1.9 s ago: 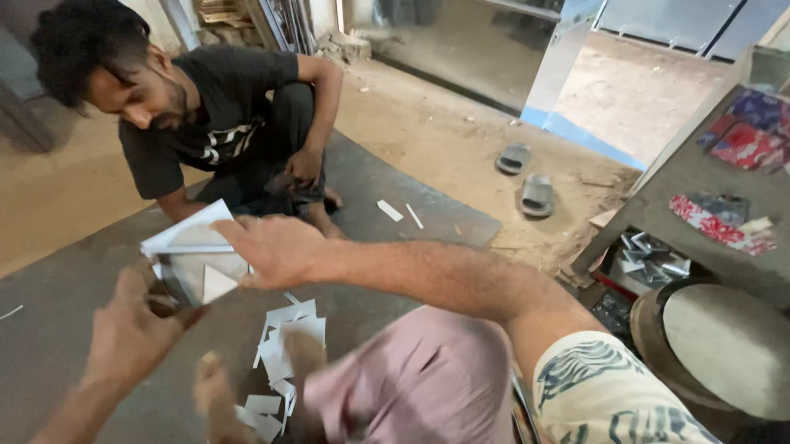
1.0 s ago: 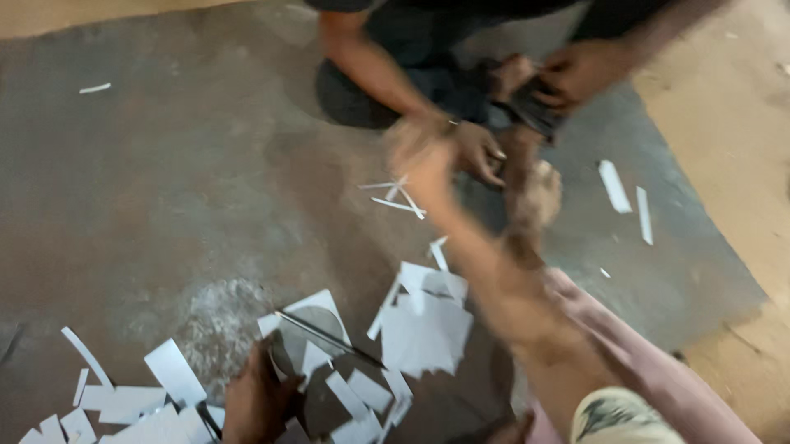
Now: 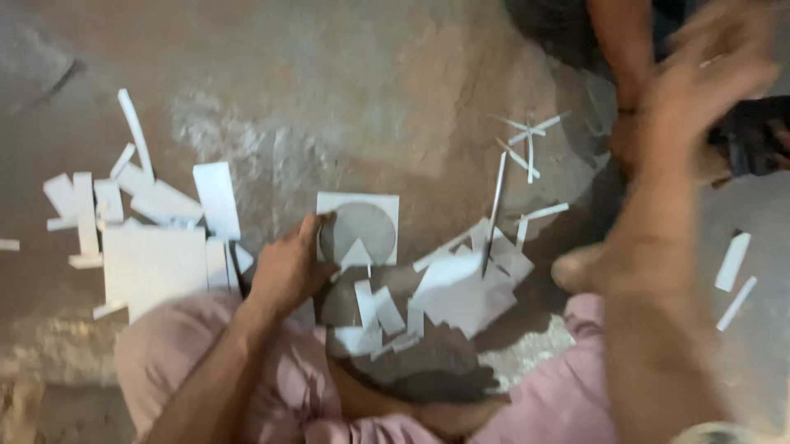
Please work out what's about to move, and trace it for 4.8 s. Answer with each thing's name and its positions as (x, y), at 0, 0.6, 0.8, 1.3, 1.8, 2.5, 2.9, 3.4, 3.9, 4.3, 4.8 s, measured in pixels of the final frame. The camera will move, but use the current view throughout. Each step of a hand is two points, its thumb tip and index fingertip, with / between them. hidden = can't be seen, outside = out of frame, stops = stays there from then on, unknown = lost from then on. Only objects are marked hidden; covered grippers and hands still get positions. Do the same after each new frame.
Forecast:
round notched metal template: (358, 232) (366, 247) (364, 251) (361, 255) (359, 248) (363, 240) (362, 239) (361, 240) (362, 241) (361, 234) (364, 233)
square metal sheet: (358, 228) (364, 244) (361, 246) (359, 251) (359, 244) (359, 236) stops
metal scribing rod: (494, 215) (517, 251) (536, 256) (447, 251) (380, 251) (380, 244) (381, 247) (379, 250) (382, 248) (382, 241) (465, 206)
left hand: (334, 269)/(324, 216) (341, 280)/(332, 225) (344, 289)/(328, 222) (333, 290)/(322, 235) (331, 282)/(327, 228) (332, 280)/(324, 228) (334, 279)/(322, 226) (335, 276)/(324, 229) (337, 278)/(323, 229) (375, 270)/(380, 243) (396, 269)/(391, 232)
right hand: (718, 17)/(744, 4) (529, 220)/(551, 218) (525, 236)/(544, 240) (423, 262)/(426, 243) (388, 285)/(396, 232) (394, 269)/(399, 220) (392, 266)/(396, 216) (389, 266)/(389, 219) (388, 266)/(390, 221) (402, 261)/(397, 217) (440, 191)/(445, 211)

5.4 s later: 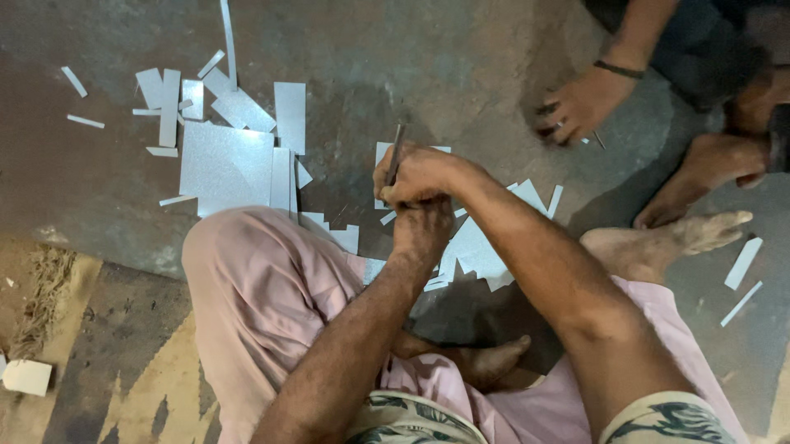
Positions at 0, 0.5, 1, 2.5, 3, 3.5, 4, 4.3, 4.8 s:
metal scribing rod: (395, 155) (373, 157) (458, 132) (432, 248) (433, 255) (430, 271) (427, 294) (462, 188) (385, 134)
left hand: (435, 224)/(436, 196) (434, 225)/(434, 200) (429, 223)/(436, 184) (412, 188)/(428, 182) (388, 188)/(426, 184) (393, 193)/(430, 185) (400, 184)/(418, 163) (424, 224)/(437, 194) (425, 222)/(427, 186)
right hand: (394, 197)/(382, 194) (381, 193)/(374, 192) (410, 151)/(406, 147) (413, 226)/(419, 228) (410, 232)/(415, 234) (409, 242)/(412, 249) (390, 264)/(386, 256) (420, 184)/(414, 179) (377, 177)/(377, 176)

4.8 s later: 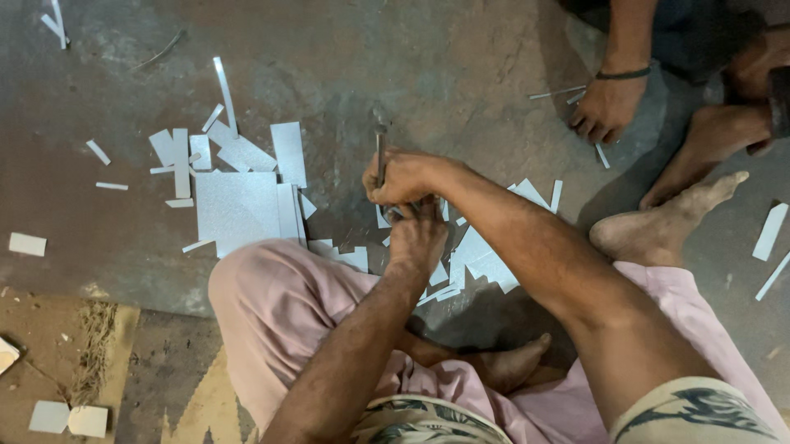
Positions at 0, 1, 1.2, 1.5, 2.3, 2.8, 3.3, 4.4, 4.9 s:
square metal sheet: (410, 197) (410, 197) (410, 197) (410, 197) (410, 197) (410, 197) (410, 197) (502, 240) (513, 252)
metal scribing rod: (380, 155) (500, 214) (492, 204) (494, 205) (486, 191) (447, 177) (434, 169) hidden hidden
right hand: (377, 197)/(378, 196) (456, 191)/(453, 185) (446, 184)/(445, 181) (447, 183)/(446, 181) (438, 172)/(438, 170) (401, 177)/(402, 174) (391, 161)/(404, 164) (470, 276)/(471, 263) (502, 286)/(502, 274)

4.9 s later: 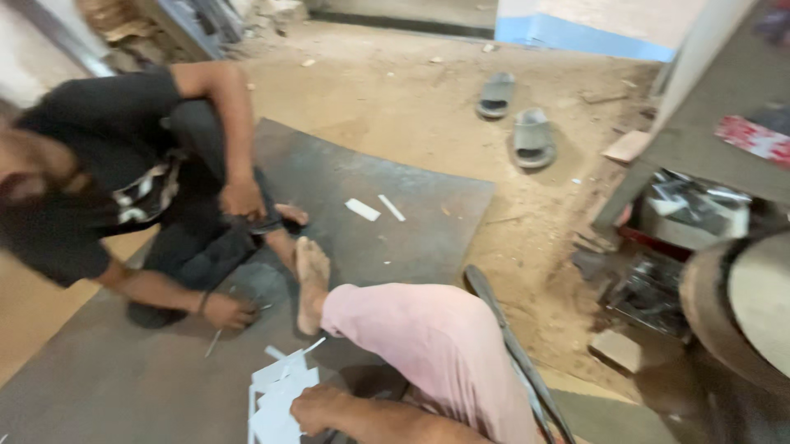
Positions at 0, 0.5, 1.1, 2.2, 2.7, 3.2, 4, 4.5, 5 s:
round notched metal template: hidden hidden (250, 437) (249, 437) (240, 430) (235, 434) outside outside outside
square metal sheet: (286, 409) (285, 416) (288, 412) (288, 412) (288, 412) (288, 412) (293, 405) (296, 384) (289, 367)
metal scribing rod: hidden hidden (288, 443) (288, 443) (288, 443) (288, 443) (287, 387) (289, 360) (290, 335)
right hand: (304, 430)/(305, 422) (294, 413)/(293, 409) (192, 222)/(200, 225) (189, 212)/(209, 195) unknown

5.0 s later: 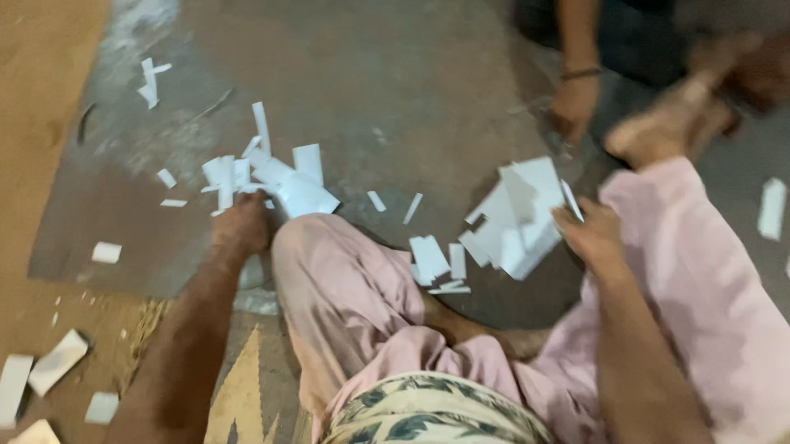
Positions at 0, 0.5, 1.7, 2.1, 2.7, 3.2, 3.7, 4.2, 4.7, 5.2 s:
round notched metal template: (259, 238) (288, 248) (183, 251) (348, 308) (404, 253) (484, 221) (428, 204) (417, 201) (431, 201) (424, 200)
square metal sheet: (533, 216) (535, 191) stops
metal scribing rod: (571, 202) (561, 189) (555, 231) (491, 231) (446, 264) (553, 197) (496, 196) (462, 196) (467, 175) (454, 201)
square metal sheet: (294, 197) (388, 196) (228, 184) (423, 237) (430, 245) (469, 198) (412, 185) (414, 175) (426, 193) (425, 195)
left hand: (270, 212)/(264, 191) (352, 190)/(353, 177) (201, 192)/(196, 189) (367, 237)/(367, 234) (379, 178)/(368, 185) (457, 198)/(426, 147) (395, 211)/(391, 173) (397, 179)/(393, 155) (412, 197)/(410, 169) (414, 225)/(399, 182)
right hand: (552, 209)/(569, 211) (531, 203)/(531, 197) (527, 228)/(527, 246) (467, 245)/(467, 238) (451, 277)/(438, 253) (518, 209)/(520, 190) (446, 197)/(447, 164) (442, 207)/(452, 197) (450, 187)/(462, 172) (441, 227)/(455, 187)

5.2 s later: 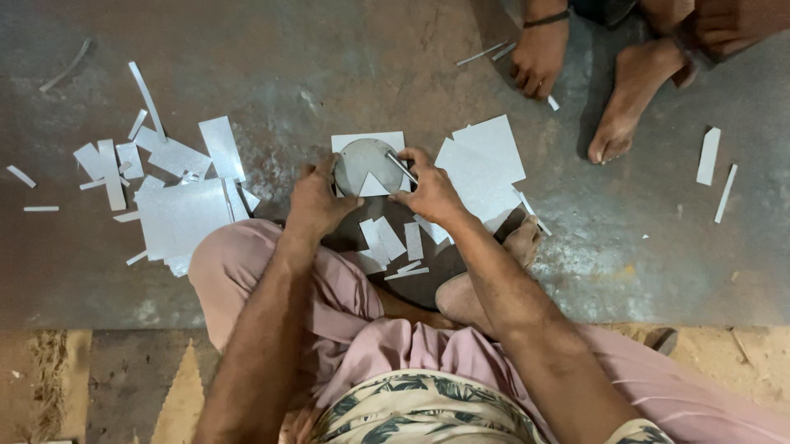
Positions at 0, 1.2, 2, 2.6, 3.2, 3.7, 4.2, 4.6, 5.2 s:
metal scribing rod: (402, 169) (400, 173) (399, 173) (396, 175) (434, 160) (471, 145) (349, 143) (328, 138) (469, 171)
left hand: (359, 199)/(337, 151) (350, 204)/(337, 155) (351, 205)/(341, 152) (351, 204)/(340, 152) (383, 207)/(384, 150) (396, 201)/(389, 170) (403, 206)/(395, 178) (402, 209)/(394, 181) (395, 207)/(389, 169)
right hand: (390, 198)/(402, 150) (390, 202)/(396, 151) (393, 202)/(400, 152) (392, 201)/(400, 154) (410, 204)/(408, 153) (438, 134)/(448, 148) (348, 184)/(338, 181) (341, 177)/(338, 178) (413, 159)/(412, 158)

